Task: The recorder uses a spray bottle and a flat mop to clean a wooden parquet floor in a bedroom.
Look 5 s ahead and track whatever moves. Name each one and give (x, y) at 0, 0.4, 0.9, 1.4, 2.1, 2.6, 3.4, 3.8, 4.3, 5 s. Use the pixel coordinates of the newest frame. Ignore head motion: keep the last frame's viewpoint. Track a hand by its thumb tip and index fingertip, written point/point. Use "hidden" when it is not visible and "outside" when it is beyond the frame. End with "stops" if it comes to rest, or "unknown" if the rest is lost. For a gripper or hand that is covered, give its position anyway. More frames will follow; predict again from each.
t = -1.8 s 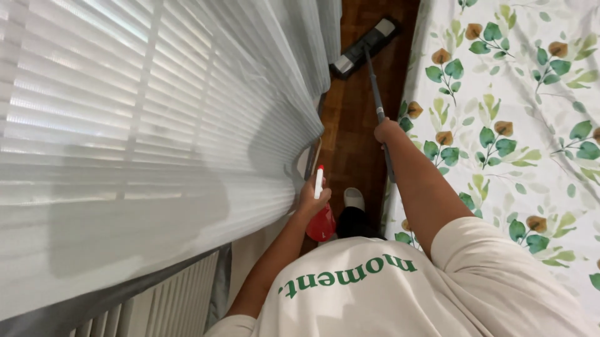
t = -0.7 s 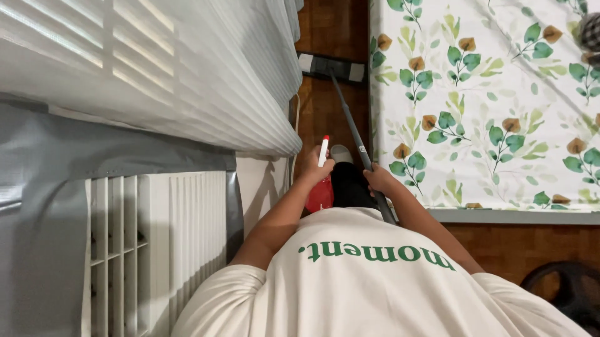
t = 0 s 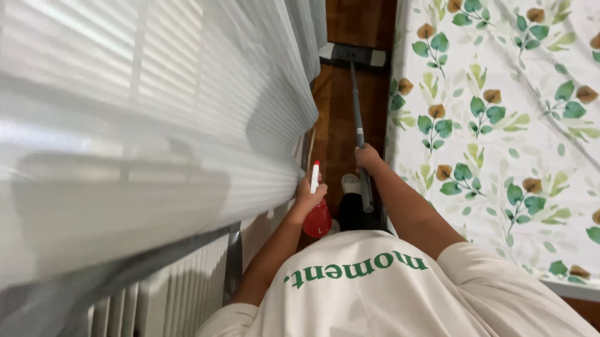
red spray bottle: (317, 209) (319, 187) (319, 190) (317, 216) (332, 243) (339, 253) (339, 276) (331, 278) (329, 280) (324, 287)
gray flat mop: (356, 103) (360, 56) (366, 66) (358, 135) (357, 190) (362, 223) (366, 234) (362, 231) stops
left hand: (323, 186)/(320, 178) (324, 167)/(321, 160) (324, 170)/(321, 160) (323, 196)/(321, 188) (343, 223)/(342, 212) (349, 233)/(346, 220) (347, 254)/(343, 244) (339, 247)/(336, 244) (336, 254)/(333, 245) (326, 262)/(322, 249)
right hand: (357, 147)/(362, 145) (359, 94)/(363, 98) (373, 104)/(376, 111) (365, 178)/(370, 177) (366, 250)/(376, 245) (374, 287)/(385, 276) (367, 282)/(378, 260) (362, 279)/(376, 254) (364, 269)/(377, 249) (367, 267)/(378, 248)

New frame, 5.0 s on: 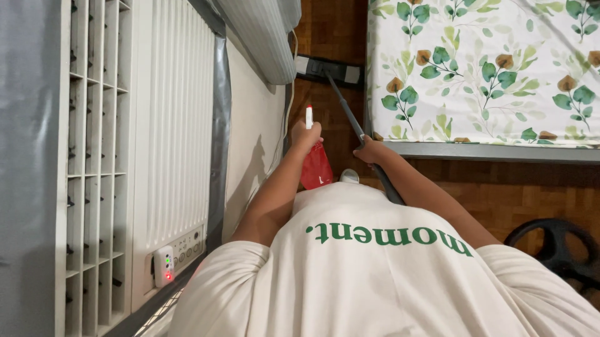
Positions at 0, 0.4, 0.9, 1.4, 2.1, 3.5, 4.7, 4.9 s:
red spray bottle: (315, 159) (316, 159) (321, 157) (322, 144) (299, 111) (308, 62) (319, 151) (332, 167)
gray flat mop: (349, 114) (349, 114) (353, 111) (353, 93) (341, 47) outside (355, 94) (359, 111)
left hand: (315, 128)/(310, 125) (316, 127)/(310, 124) (324, 128)/(319, 125) (326, 115)/(320, 112) (305, 82)/(301, 81) (312, 34)/(307, 35) (325, 123)/(319, 119) (336, 139)/(331, 137)
right hand: (355, 151)/(365, 137) (355, 151)/(367, 137) (364, 150)/(369, 140) (364, 130)/(368, 121) (350, 81)/(354, 76) (359, 3)/outside (371, 128)/(374, 119) (377, 150)/(380, 141)

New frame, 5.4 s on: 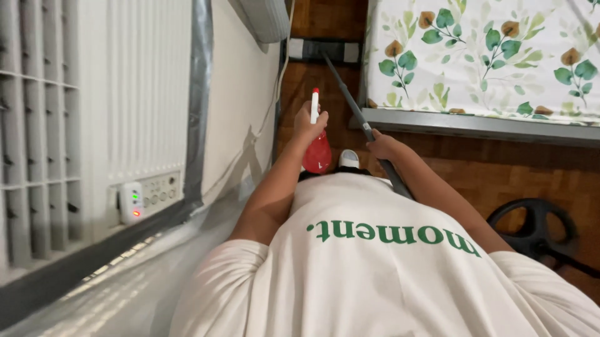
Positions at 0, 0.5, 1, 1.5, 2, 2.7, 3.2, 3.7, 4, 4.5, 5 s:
red spray bottle: (316, 142) (297, 155) (284, 167) (308, 165) (311, 164) (302, 163) (288, 163) (286, 158) (286, 153) (305, 124) (291, 91)
gray flat mop: (349, 99) (341, 87) (340, 87) (345, 131) (344, 124) (339, 124) (336, 123) (336, 102) (337, 84) (346, 58) (341, 34)
left hand: (324, 115)/(318, 109) (304, 127)/(300, 122) (292, 139)/(286, 133) (315, 135)/(310, 132) (319, 130)/(315, 131) (309, 133)/(306, 129) (292, 130)/(291, 127) (292, 127)/(286, 124) (292, 123)/(286, 120) (309, 92)/(303, 89) (301, 61)/(293, 58)
right hand: (367, 145)/(375, 129) (344, 126)/(350, 118) (345, 129)/(352, 120) (361, 184)/(368, 166) (349, 165)/(359, 154) (339, 173)/(355, 154) (344, 169)/(354, 153) (353, 147)/(349, 145) (344, 120)/(350, 111) (353, 98)/(359, 91) (346, 72)/(354, 65)

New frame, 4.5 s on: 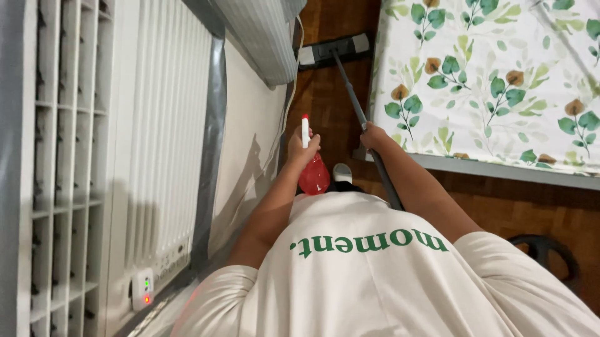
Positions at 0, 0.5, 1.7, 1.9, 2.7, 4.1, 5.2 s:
red spray bottle: (312, 166) (300, 134) (303, 110) (303, 116) (299, 144) (298, 92) (292, 138)
gray flat mop: (353, 98) (349, 75) (359, 25) (357, 36) (346, 98) outside (354, 92)
left hand: (317, 136)/(311, 132) (311, 107)/(302, 102) (310, 82)/(302, 78) (311, 90)/(304, 86) (312, 118)/(307, 112) (310, 67)/(302, 62) (299, 114)/(296, 103)
right hand: (360, 138)/(365, 130) (353, 112)/(361, 104) (367, 64)/(369, 66) (367, 76)/(366, 80) (355, 144)/(364, 135) (356, 29)/(364, 31) (356, 132)/(361, 130)

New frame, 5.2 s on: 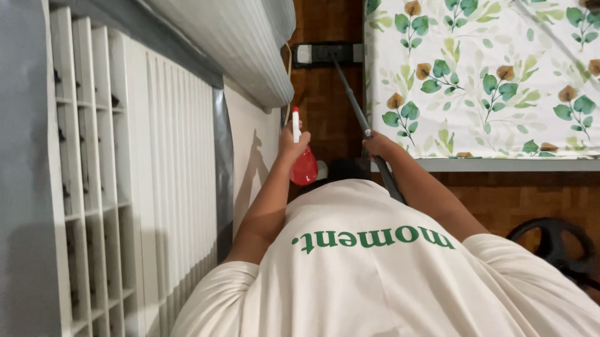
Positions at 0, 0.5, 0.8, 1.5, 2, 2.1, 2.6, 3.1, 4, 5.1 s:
red spray bottle: (302, 158) (324, 189) (347, 210) (359, 239) (375, 244) (382, 244) (414, 245) (403, 251) (383, 269) (388, 199)
gray flat mop: (354, 103) (366, 102) (373, 118) (375, 169) (386, 190) (391, 195) (404, 214) (390, 206) (374, 200) (353, 136)
left hand: (306, 134)/(301, 123) (323, 169)/(314, 160) (340, 190)/(330, 183) (357, 221)/(346, 211) (369, 225)/(355, 218) (376, 227)/(361, 220) (402, 228)/(388, 223) (395, 222)/(388, 220) (372, 243)/(364, 239) (376, 174)/(368, 175)
right hand: (362, 141)/(367, 138) (381, 133)/(384, 130) (392, 145)/(395, 141) (414, 201)/(410, 185) (433, 221)/(422, 195) (445, 227)/(427, 197) (471, 232)/(441, 206) (431, 215)/(426, 209) (414, 217)/(418, 208) (394, 143)/(377, 135)

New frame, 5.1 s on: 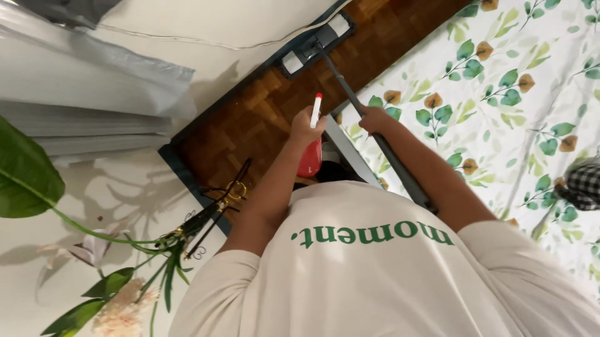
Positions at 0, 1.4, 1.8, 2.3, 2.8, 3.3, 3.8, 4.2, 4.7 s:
red spray bottle: (310, 147) (323, 147) (325, 144) (319, 149) (314, 157) (283, 188) (268, 227) (277, 237) (297, 247)
gray flat mop: (344, 86) (370, 89) (375, 88) (374, 68) (377, 100) (330, 131) (301, 180) (304, 188) (316, 189)
left hand: (324, 120)/(318, 116) (338, 120)/(332, 114) (341, 119)/(334, 111) (330, 123)/(322, 115) (322, 133)/(314, 126) (285, 163)/(280, 160) (265, 202)/(261, 201) (274, 210)/(270, 211) (289, 223)/(285, 222)
right hand: (361, 124)/(358, 108) (381, 136)/(381, 117) (385, 130)/(387, 115) (380, 100)/(379, 91) (393, 119)/(390, 112) (339, 142)/(337, 135) (330, 202)/(318, 180) (336, 215)/(327, 193) (360, 219)/(341, 193)

